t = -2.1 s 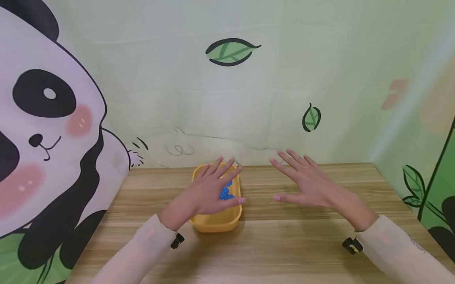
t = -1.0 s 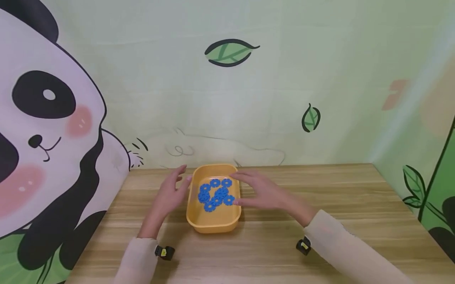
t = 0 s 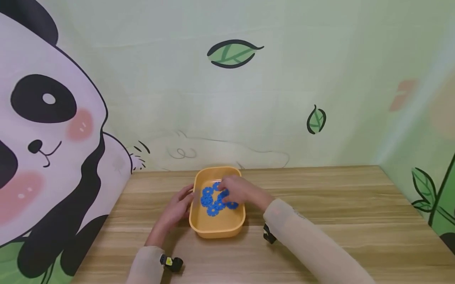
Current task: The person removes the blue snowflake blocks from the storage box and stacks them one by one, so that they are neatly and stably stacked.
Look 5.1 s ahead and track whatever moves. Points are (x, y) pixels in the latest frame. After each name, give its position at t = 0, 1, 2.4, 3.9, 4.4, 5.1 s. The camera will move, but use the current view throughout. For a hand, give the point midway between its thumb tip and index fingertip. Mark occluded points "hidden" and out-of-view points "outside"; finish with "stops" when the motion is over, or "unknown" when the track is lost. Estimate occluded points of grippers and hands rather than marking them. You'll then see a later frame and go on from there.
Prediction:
blue snowflake block: (223, 196) (224, 197) (223, 195) (265, 201) stops
right hand: (219, 192) (220, 195) (219, 192) (258, 198) stops

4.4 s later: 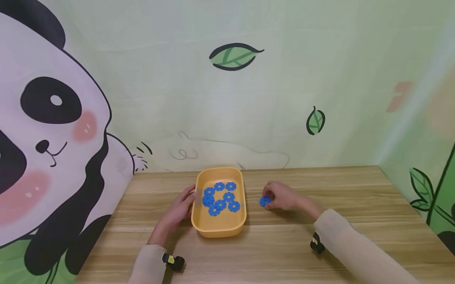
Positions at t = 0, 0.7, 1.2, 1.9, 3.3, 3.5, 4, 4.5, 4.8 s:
blue snowflake block: (220, 205) (220, 205) (220, 205) (220, 205) (220, 202) (220, 201) (227, 192) (257, 190) (264, 196)
right hand: (259, 198) (258, 195) (231, 182) (216, 199) (217, 200) (216, 198) (222, 190) (250, 189) (257, 193)

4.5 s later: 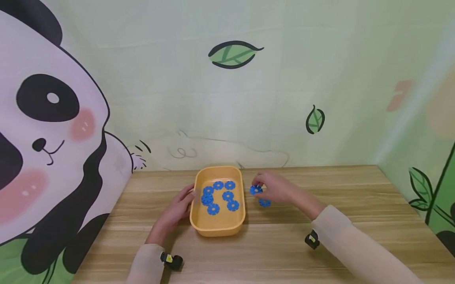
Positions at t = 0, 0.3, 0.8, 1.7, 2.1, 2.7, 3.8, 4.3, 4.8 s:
blue snowflake block: (256, 189) (263, 196) (264, 200) (265, 200) (264, 201) hidden (265, 201) stops
right hand: (249, 188) (256, 192) (257, 196) (258, 197) (256, 194) (217, 192) (211, 205) stops

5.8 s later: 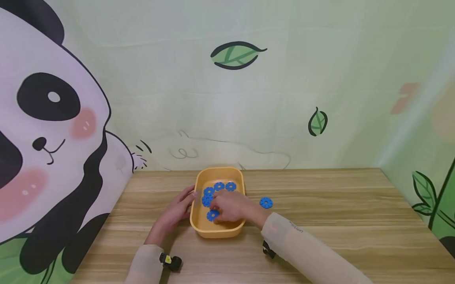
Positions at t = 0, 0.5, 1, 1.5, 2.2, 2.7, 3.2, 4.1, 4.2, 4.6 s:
blue snowflake block: (213, 215) (215, 216) (216, 213) (216, 212) (221, 199) (251, 187) (266, 197) (266, 202) stops
right hand: (211, 211) (214, 211) (214, 208) (213, 208) (219, 195) (246, 185) (260, 194) (260, 198) stops

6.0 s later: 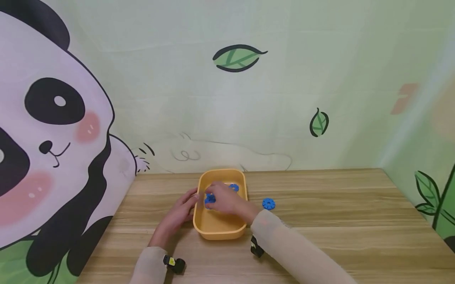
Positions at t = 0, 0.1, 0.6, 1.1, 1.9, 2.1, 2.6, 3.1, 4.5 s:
blue snowflake block: (210, 200) (210, 200) (209, 203) (210, 203) (209, 204) (210, 203) (223, 195) (255, 189) (269, 202)
right hand: (204, 195) (204, 196) (204, 198) (206, 198) (207, 199) (207, 199) (217, 193) (247, 187) (260, 198)

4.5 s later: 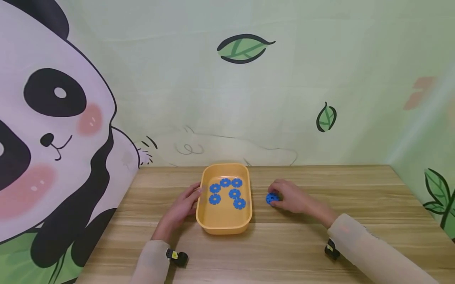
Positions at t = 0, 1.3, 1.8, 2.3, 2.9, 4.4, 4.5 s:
right hand: (263, 194) (263, 195) (261, 190) (223, 184) (210, 192) (210, 196) (211, 196)

